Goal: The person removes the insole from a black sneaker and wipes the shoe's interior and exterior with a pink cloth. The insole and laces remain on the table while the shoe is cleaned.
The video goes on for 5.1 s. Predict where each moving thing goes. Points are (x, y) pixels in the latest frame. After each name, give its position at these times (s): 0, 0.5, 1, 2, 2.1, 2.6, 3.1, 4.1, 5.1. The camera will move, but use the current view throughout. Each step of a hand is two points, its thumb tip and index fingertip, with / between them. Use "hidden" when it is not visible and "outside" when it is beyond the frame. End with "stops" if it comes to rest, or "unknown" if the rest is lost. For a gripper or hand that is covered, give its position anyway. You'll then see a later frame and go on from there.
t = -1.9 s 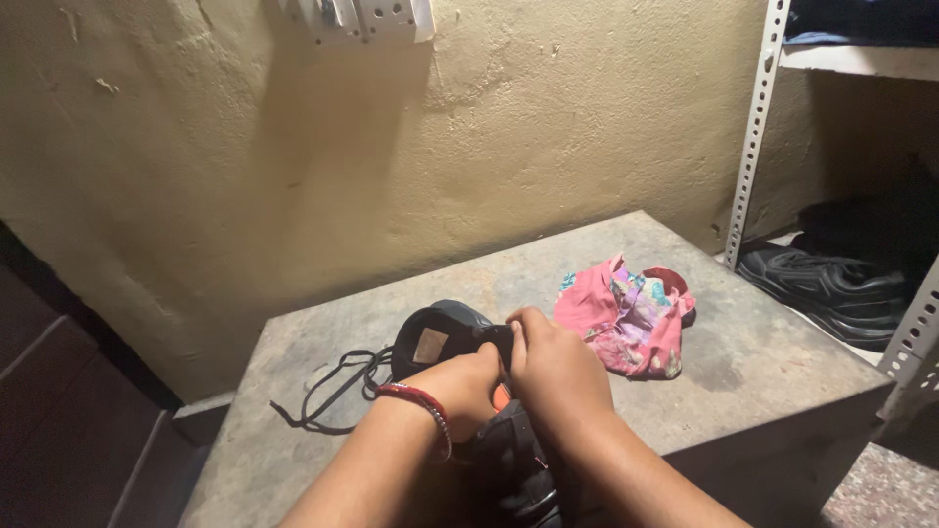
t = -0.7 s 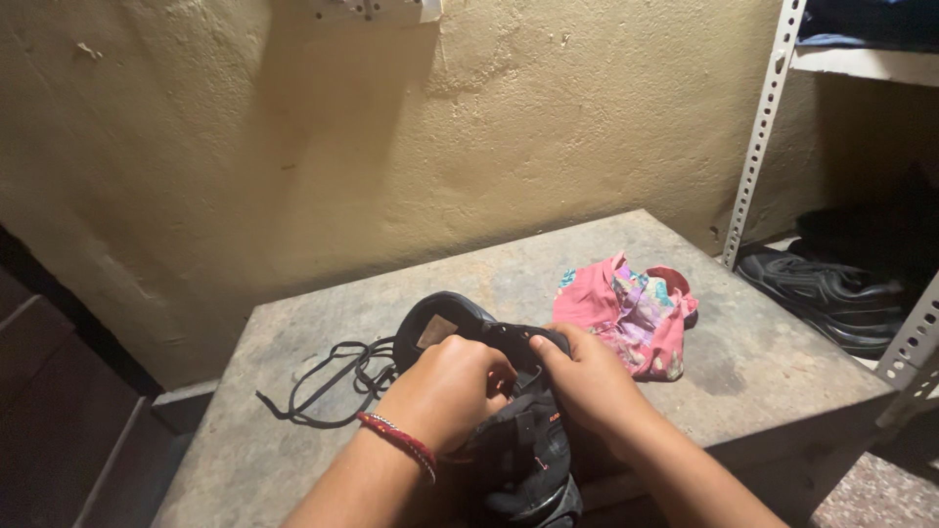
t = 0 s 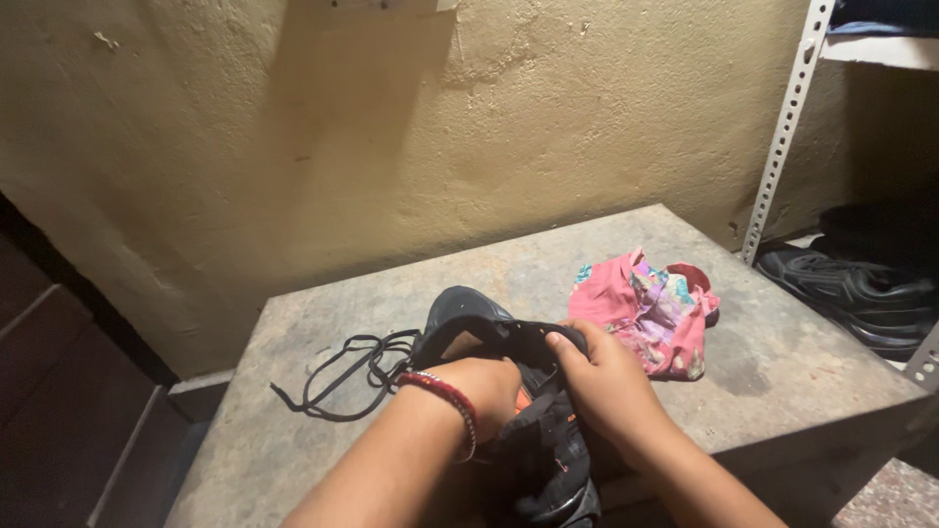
black sneaker: (521, 418) (520, 423) (504, 404) (488, 395) (488, 394) (486, 335) (506, 270) (513, 245) (537, 370)
orange insole: (522, 399) (528, 404) (485, 302) (320, 317) (331, 350) (330, 393) stops
pink floral cloth: (643, 314) (643, 314) (643, 314) (643, 314) (643, 314) (643, 314) (643, 314) (643, 314) (737, 285)
left hand: (504, 414)/(496, 405) (518, 415)/(514, 408) (481, 315)/(491, 313) (315, 344)/(326, 314) (324, 382)/(336, 354) (479, 386)/(446, 371) (449, 326)/(473, 333) (437, 269)/(493, 297) (530, 353)/(497, 359)
right hand: (550, 339)/(549, 339) (548, 341)/(553, 344) (544, 345)/(550, 332) (545, 349)/(555, 316) (531, 349)/(556, 330) (568, 351)/(544, 293) (521, 282)/(512, 237) (526, 314)/(571, 223) (772, 296)/(773, 252)

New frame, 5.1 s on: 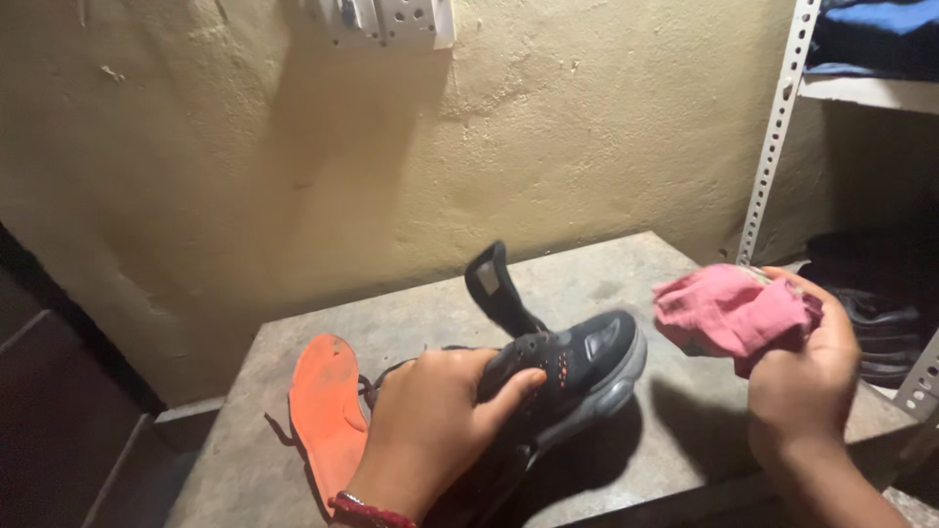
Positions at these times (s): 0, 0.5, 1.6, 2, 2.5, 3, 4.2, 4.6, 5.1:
black sneaker: (543, 396) (533, 400) (547, 398) (531, 412) (511, 406) (523, 404) (527, 415) stops
pink floral cloth: (734, 312) (628, 354) (601, 302) (555, 358) (534, 346) (571, 365) (485, 327) (571, 363) (435, 368)
left hand: (537, 378)/(503, 384) (575, 438)/(539, 447) (548, 440)/(412, 362) (545, 447)/(418, 368) (552, 438)/(423, 359) (548, 432)/(431, 357) (530, 454)/(372, 373) (526, 459)/(375, 375) (529, 445)/(354, 376)
right hand: (768, 324)/(766, 281) (628, 356)/(609, 335) (580, 304)/(560, 283) (541, 362)/(522, 339) (525, 365)/(503, 341) (540, 363)/(526, 343) (483, 331)/(459, 309) (571, 373)/(525, 360) (446, 378)/(410, 368)

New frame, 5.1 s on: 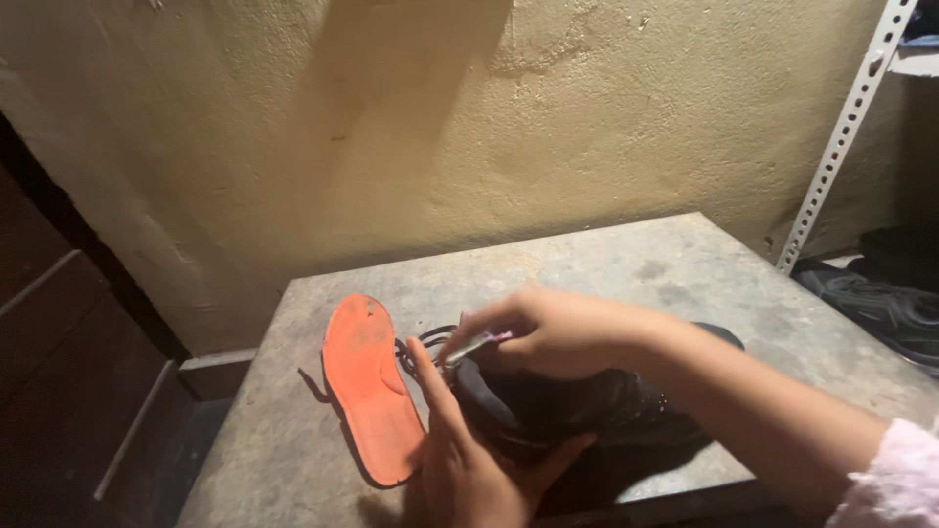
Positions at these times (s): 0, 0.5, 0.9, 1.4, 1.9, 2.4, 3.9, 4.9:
black sneaker: (587, 403) (596, 390) (581, 397) (562, 404) (591, 397) stops
pink floral cloth: (484, 342) (704, 317) (621, 407) (603, 375) (732, 301) (695, 320) (621, 318) (665, 345)
left hand: (587, 434)/(401, 344) (580, 443)/(429, 340) (554, 401)/(470, 354) (547, 394)/(478, 362) (545, 393)/(476, 364) (561, 411)/(457, 346) (576, 456)/(478, 355) (583, 450)/(512, 365)
right hand: (495, 353)/(454, 340) (692, 310)/(673, 281) (633, 428)/(618, 377) (621, 393)/(595, 336) (728, 325)/(716, 265) (716, 356)/(683, 284) (654, 335)/(618, 311) (713, 403)/(634, 342)

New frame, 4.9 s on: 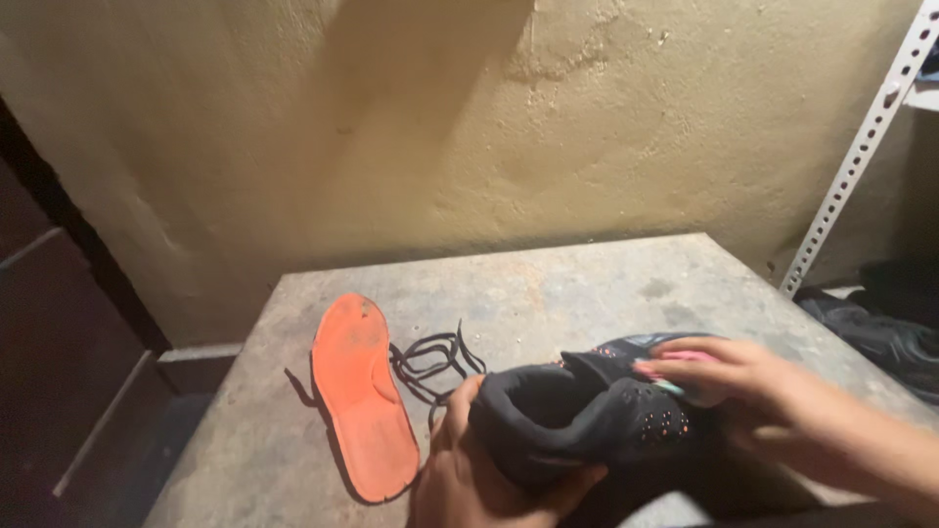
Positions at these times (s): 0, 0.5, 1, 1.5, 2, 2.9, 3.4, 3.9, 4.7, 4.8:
black sneaker: (602, 418) (602, 419) (598, 419) (609, 417) (594, 421) (619, 408) (623, 388) (609, 399) (604, 411) (604, 407)
pink floral cloth: (678, 370) (692, 354) (688, 365) (761, 330) (693, 359) (742, 287) (587, 444) (751, 305) (633, 370) (640, 367)
left hand: (594, 479)/(520, 382) (586, 491)/(514, 387) (581, 450)/(488, 366) (558, 433)/(501, 373) (561, 437)/(487, 375) (604, 501)/(513, 368) (583, 502)/(533, 386) (595, 495)/(519, 376) (597, 493)/(519, 383) (591, 492)/(519, 386)
right hand: (726, 433)/(645, 364) (711, 377)/(677, 346) (714, 416)/(684, 349) (789, 381)/(764, 309) (718, 398)/(693, 352) (734, 315)/(720, 251) outside (767, 326)/(742, 291) (635, 375)/(613, 382) (647, 377)/(638, 380)

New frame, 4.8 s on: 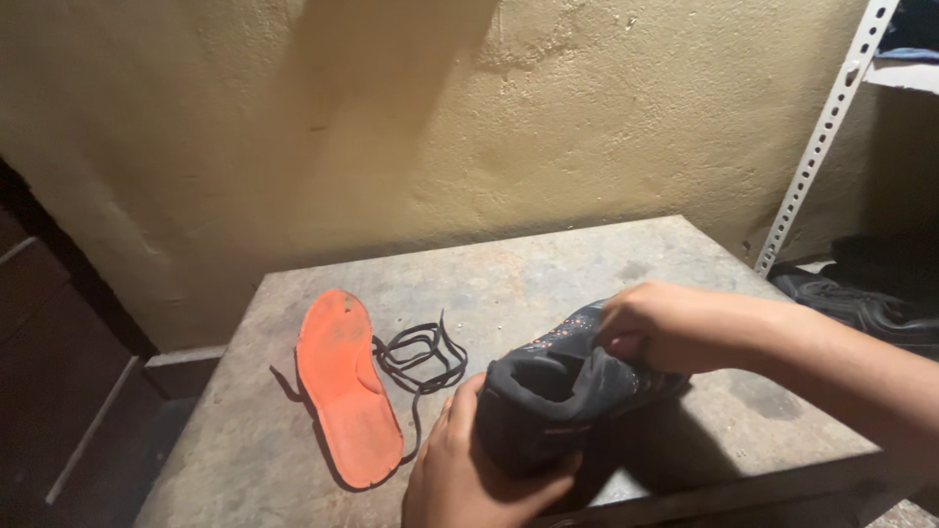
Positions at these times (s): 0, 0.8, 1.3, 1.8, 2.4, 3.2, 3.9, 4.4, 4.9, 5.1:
black sneaker: (580, 384) (589, 377) (604, 385) (587, 381) (613, 364) (595, 379) (600, 392) (622, 396) (590, 378) (589, 376)
pink floral cloth: (616, 346) (617, 293) (636, 311) (644, 322) (710, 252) (704, 274) (693, 282) (672, 289) (646, 265) (663, 262)
left hand: (569, 466)/(498, 370) (575, 469)/(502, 369) (528, 341)/(504, 298) (545, 311)/(514, 304) (606, 411)/(495, 287) (572, 415)/(520, 349) (552, 410)/(516, 355) (592, 451)/(518, 363) (544, 412)/(555, 390) (545, 413)/(555, 394)
right hand: (623, 354)/(615, 358) (616, 305)/(610, 300) (572, 339)/(606, 327) (596, 308)/(591, 317) (692, 280)/(689, 233) (696, 309)/(687, 236) (706, 322)/(682, 250) (704, 320)/(659, 276) (658, 295)/(625, 270) (675, 319)/(628, 259)

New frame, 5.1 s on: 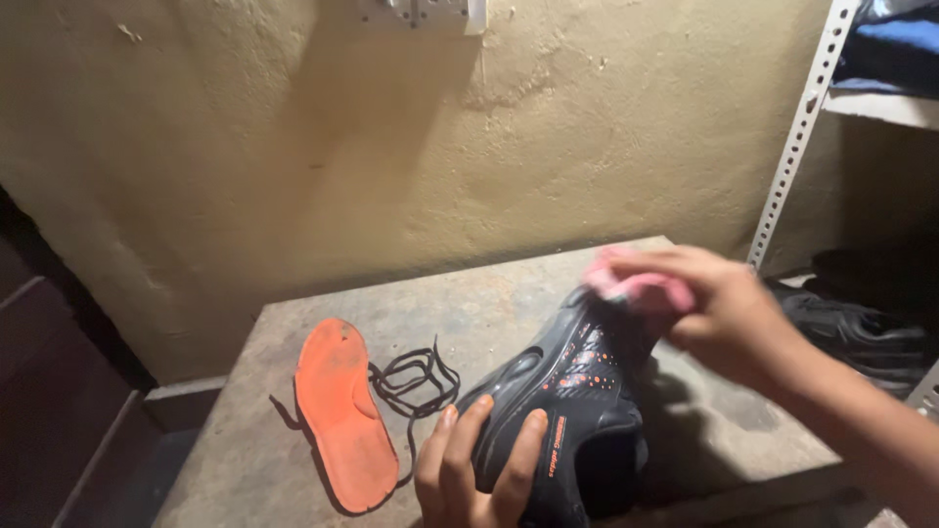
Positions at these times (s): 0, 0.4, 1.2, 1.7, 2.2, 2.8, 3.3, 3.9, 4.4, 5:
pink floral cloth: (638, 286) (597, 307) (598, 288) (629, 338) (599, 295) (580, 322) (573, 286) (561, 304) (564, 339) (566, 322)
left hand: (530, 432)/(537, 413) (535, 452)/(536, 417) (536, 456)/(534, 421) (533, 451)/(537, 422) (532, 453)/(533, 419) (535, 449)/(533, 416) (564, 497)/(530, 418) (569, 509)/(529, 420) (543, 460)/(528, 416) (535, 450)/(525, 413)
right hand: (652, 339)/(606, 284) (571, 357)/(533, 324) (559, 358)/(532, 326) (654, 272)/(622, 257) (566, 324)/(546, 281) (553, 356)/(526, 328) (550, 322)/(537, 287) (556, 337)/(527, 311) (553, 357)/(510, 320) (546, 347)/(513, 307)

